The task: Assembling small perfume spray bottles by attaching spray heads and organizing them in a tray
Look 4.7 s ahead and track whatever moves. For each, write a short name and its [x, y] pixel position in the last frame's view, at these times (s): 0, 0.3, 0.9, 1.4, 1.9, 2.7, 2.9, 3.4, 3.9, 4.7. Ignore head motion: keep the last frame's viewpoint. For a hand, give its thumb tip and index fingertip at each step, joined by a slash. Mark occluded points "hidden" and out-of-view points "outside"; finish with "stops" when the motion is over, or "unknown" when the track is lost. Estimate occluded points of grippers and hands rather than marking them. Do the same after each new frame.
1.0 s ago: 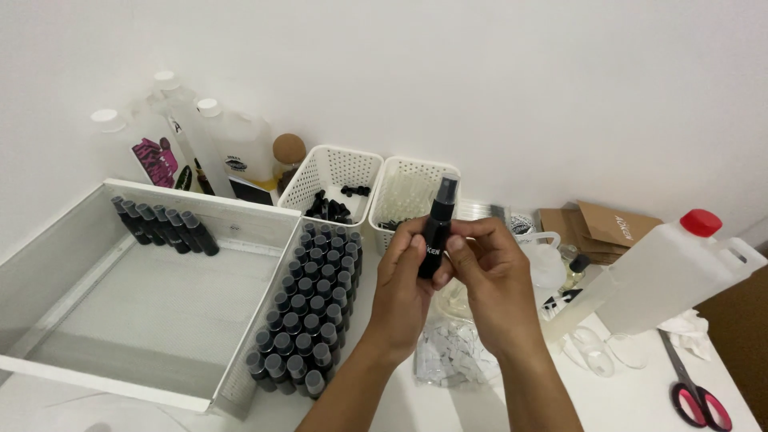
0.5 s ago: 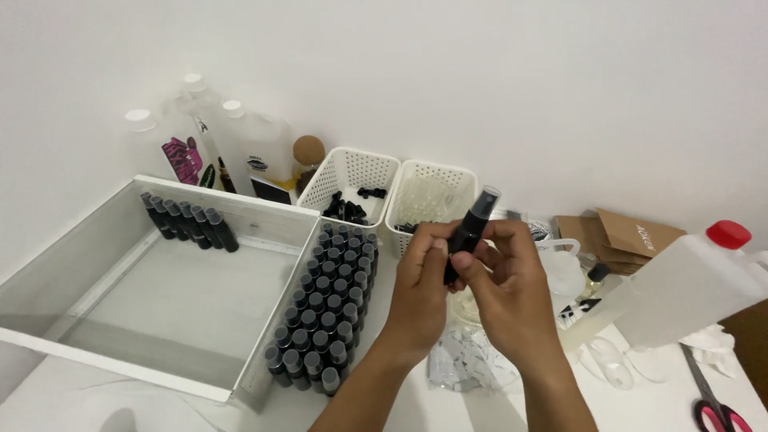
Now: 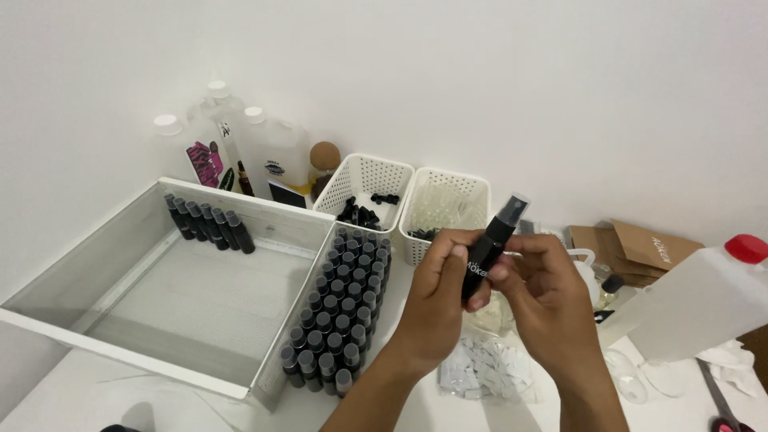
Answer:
black spray bottle with clear cap: [492, 250] [518, 247] [300, 225] [256, 237] stops
black spray bottle with clear cap: [343, 384] [343, 384] [343, 384] [343, 384] [343, 384] [343, 384] [343, 384] [403, 387] [419, 306] [419, 296]
left hand: [463, 248]/[489, 250] [485, 264]/[511, 228] [307, 237]/[304, 227] [241, 228]/[252, 222] [238, 231]/[251, 224] [372, 334]/[372, 335] [331, 385]/[344, 374] [392, 381]/[402, 371] [403, 295]/[422, 296] [448, 399]/[458, 371]
right hand: [495, 266]/[501, 250] [502, 282]/[512, 242] [507, 306]/[499, 258] [524, 305]/[513, 258] [528, 305]/[517, 259] [565, 300]/[551, 282] [565, 301]/[553, 275] [570, 298]/[559, 274] [582, 297]/[573, 271] [538, 374]/[533, 385]

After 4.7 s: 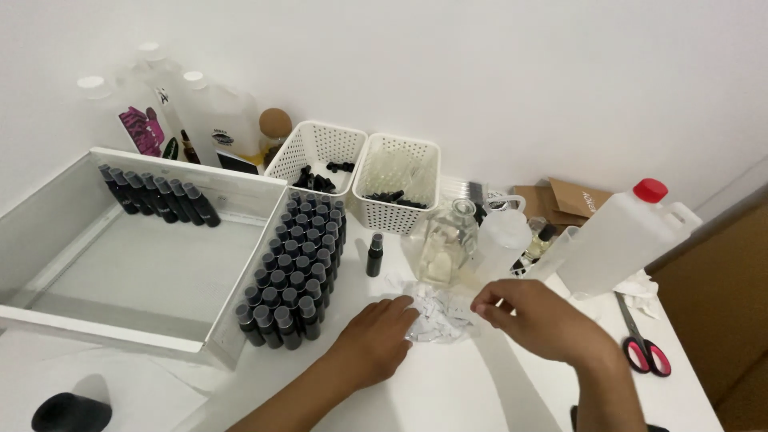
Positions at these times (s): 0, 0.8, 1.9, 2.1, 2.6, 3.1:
small white label sticker: hidden hidden [451, 249] [432, 220] [406, 192] [411, 179]
left hand: [405, 342]/[413, 318] [400, 341]/[411, 323] [435, 247]/[439, 226] [430, 222]/[427, 217] [405, 187]/[410, 187] [397, 174]/[399, 163]
right hand: [480, 307]/[477, 318] [464, 317]/[463, 310] [464, 257]/[469, 250] [442, 228]/[446, 223] [418, 199]/[423, 184] [425, 191]/[425, 196]

